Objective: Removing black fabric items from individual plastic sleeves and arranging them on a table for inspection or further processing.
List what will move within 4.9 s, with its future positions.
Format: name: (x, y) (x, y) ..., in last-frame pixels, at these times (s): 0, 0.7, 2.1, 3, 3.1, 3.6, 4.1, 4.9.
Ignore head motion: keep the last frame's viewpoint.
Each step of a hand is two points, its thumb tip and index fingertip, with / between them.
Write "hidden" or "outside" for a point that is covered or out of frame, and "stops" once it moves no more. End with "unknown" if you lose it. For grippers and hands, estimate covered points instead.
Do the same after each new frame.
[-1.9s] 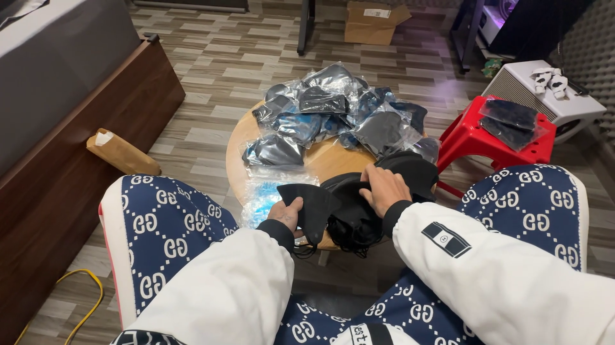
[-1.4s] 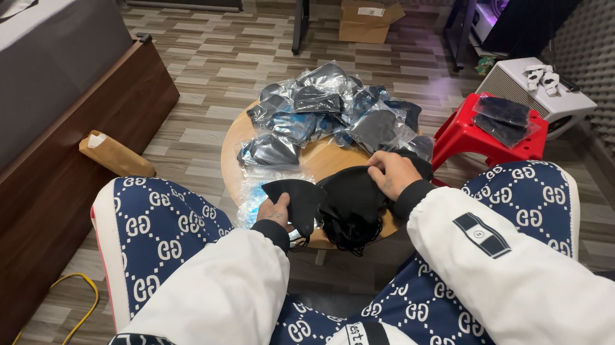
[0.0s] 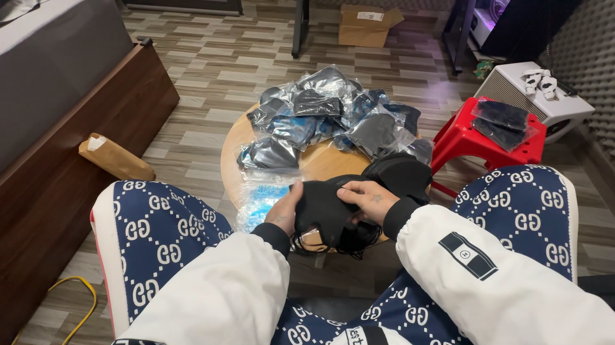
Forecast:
stack of black fabric masks: (319, 206) (321, 205) (306, 205) (300, 198) (308, 202) (315, 203) (319, 201) (302, 205)
black fabric mask: hidden hidden (345, 195) (321, 207) (316, 203) (319, 203) hidden hidden
left hand: (306, 179)/(306, 188) (310, 178)/(311, 184) (296, 193)/(284, 201) (296, 189)/(289, 196) (300, 190)/(294, 194) (292, 165)/(313, 187) (288, 168)/(298, 164) (290, 192)/(283, 201)
right hand: (338, 193)/(337, 198) (333, 186)/(330, 192) (360, 188)/(363, 183) (341, 190)/(339, 190) (337, 189)/(338, 187) (339, 190)/(343, 188) (341, 187)/(335, 193) (345, 195)/(346, 184)

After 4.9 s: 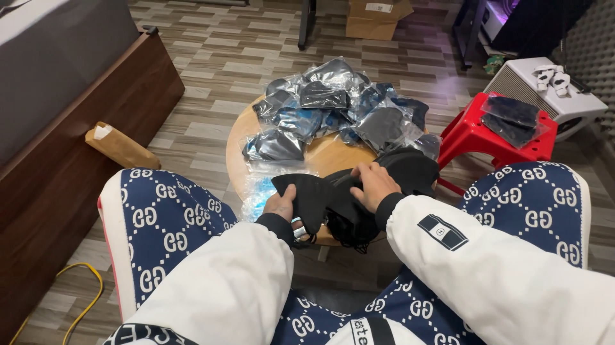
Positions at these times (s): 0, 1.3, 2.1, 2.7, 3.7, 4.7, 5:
stack of black fabric masks: (307, 196) (299, 189) (319, 190) (323, 190) (309, 193) (307, 193) (304, 190)
black fabric mask: (346, 192) (358, 175) (323, 190) hidden hidden hidden hidden
black fabric mask: hidden hidden hidden hidden (346, 191) (351, 187) (360, 185)
left hand: (295, 183)/(288, 192) (285, 178)/(278, 186) (304, 168)/(306, 183) (295, 158)/(309, 155) (294, 181)/(286, 189) (296, 180)/(285, 188) (290, 179)/(281, 187)
right hand: (350, 187)/(352, 177) (375, 153)/(371, 154) (340, 180)/(346, 178) (344, 178)/(339, 186) (349, 189)/(351, 177) (360, 175)/(363, 172) (375, 159)/(374, 159)

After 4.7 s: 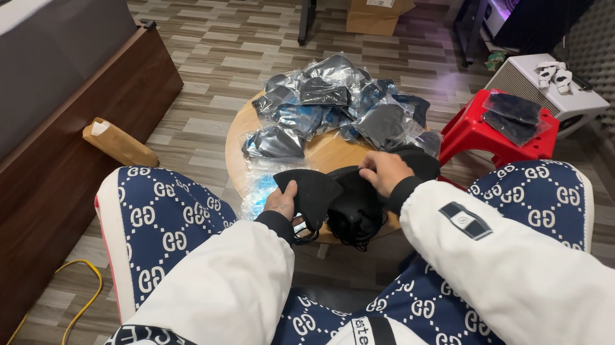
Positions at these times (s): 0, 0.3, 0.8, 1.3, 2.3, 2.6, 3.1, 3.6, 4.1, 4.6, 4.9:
stack of black fabric masks: (309, 193) (306, 189) (298, 179) (317, 188) (323, 192) (325, 190) (312, 192) (311, 191) (307, 189) (302, 174) (314, 188)
black fabric mask: (354, 187) (363, 184) (330, 192) (322, 187) hidden hidden hidden hidden hidden hidden hidden
black fabric mask: hidden hidden hidden hidden hidden hidden (349, 189) (350, 187) (352, 181) (330, 196) (321, 188)
left hand: (298, 179)/(287, 187) (292, 178)/(283, 186) (301, 174)/(294, 181) (311, 171)/(304, 173) (294, 156)/(309, 153) (309, 163)/(310, 173) (301, 180)/(290, 185) (301, 179)/(285, 186) (295, 179)/(284, 184) (298, 174)/(289, 179) (309, 174)/(301, 176)
right hand: (363, 174)/(366, 172) (378, 159)/(377, 158) (352, 170)/(350, 169) (347, 174)/(351, 173) (341, 174)/(334, 182) (340, 169)/(337, 178) (356, 191)/(358, 175) (357, 187)/(364, 173) (366, 163)/(364, 162) (351, 177)/(347, 177) (347, 175)/(351, 174)

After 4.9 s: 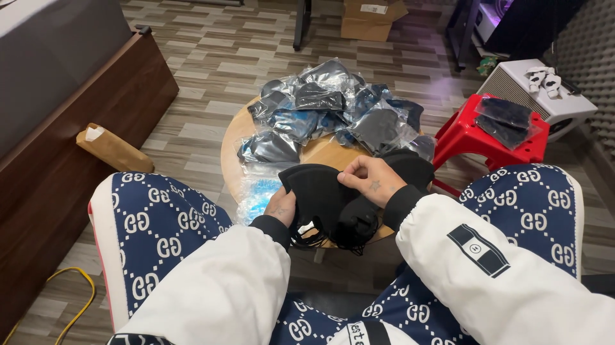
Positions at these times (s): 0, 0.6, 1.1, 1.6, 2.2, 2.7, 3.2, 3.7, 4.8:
stack of black fabric masks: (309, 192) (319, 196) (322, 194) (322, 196) (310, 198) (310, 199) (301, 194) (297, 191) (320, 195)
black fabric mask: hidden hidden hidden hidden (346, 192) (346, 192) (355, 183) (359, 185) (326, 197)
left hand: (304, 178)/(296, 180) (301, 163)/(294, 188) (291, 163)/(303, 157) (299, 162)/(313, 162) (303, 183)/(291, 190) (302, 184)/(289, 191) (285, 182)/(277, 188) (280, 179)/(272, 186) (316, 171)/(305, 182)
right hand: (342, 178)/(346, 178) (342, 181)/(347, 180) (339, 179)/(335, 189) (337, 176)/(332, 189) (354, 196)/(354, 181) (356, 195)/(360, 179) (374, 169)/(373, 165) (384, 169)/(382, 171) (340, 177)/(342, 181)

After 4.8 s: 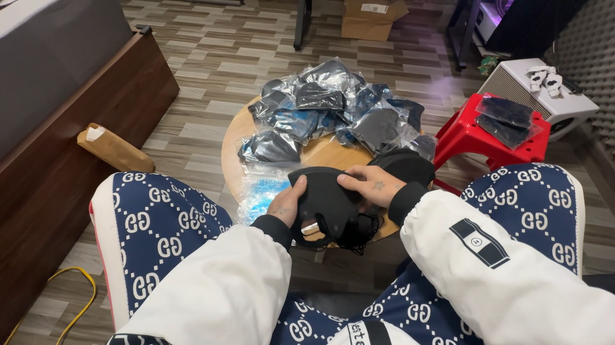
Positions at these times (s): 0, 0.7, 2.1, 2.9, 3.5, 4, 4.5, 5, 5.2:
stack of black fabric masks: (320, 195) (321, 194) (311, 197) (301, 187) (315, 194) (321, 198) (319, 192) (314, 192) (309, 192)
black fabric mask: hidden hidden (348, 191) (316, 195) (319, 193) hidden hidden hidden hidden
left hand: (316, 170)/(305, 181) (296, 160)/(311, 158) (300, 181)/(288, 189) (297, 174)/(286, 180) (316, 171)/(309, 178) (311, 171)/(300, 185) (292, 160)/(310, 158) (305, 178)/(296, 186) (297, 178)/(287, 187)
right hand: (340, 176)/(342, 181) (338, 174)/(332, 185) (356, 178)/(359, 173) (336, 176)/(337, 173) (341, 180)/(346, 180) (335, 181)/(337, 184) (337, 177)/(329, 186) (340, 170)/(339, 178) (346, 188)/(348, 180)

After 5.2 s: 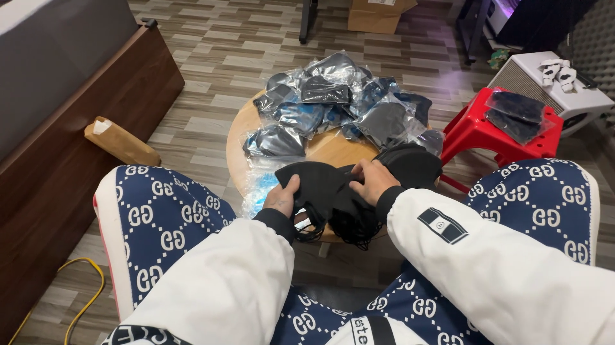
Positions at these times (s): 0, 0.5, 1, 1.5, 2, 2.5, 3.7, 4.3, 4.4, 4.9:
stack of black fabric masks: (313, 187) (315, 188) (316, 188) (303, 181) (307, 180) (317, 184) (327, 186) (316, 188) stops
black fabric mask: hidden (351, 188) (356, 185) (367, 170) (320, 187) (323, 183) hidden hidden hidden hidden
left hand: (301, 173)/(292, 182) (307, 173)/(294, 181) (306, 173)/(292, 182) (290, 172)/(281, 179) (297, 173)/(292, 175) (312, 161)/(307, 171) (310, 158)/(315, 166) (309, 174)/(294, 183) stops
right hand: (351, 183)/(353, 175) (354, 191)/(359, 170) (361, 173)/(362, 171) (383, 147)/(377, 149) (342, 170)/(340, 169) (345, 168)/(349, 168) (339, 166)/(336, 174) (355, 193)/(357, 174) (355, 195)/(357, 172) (358, 186)/(365, 172)

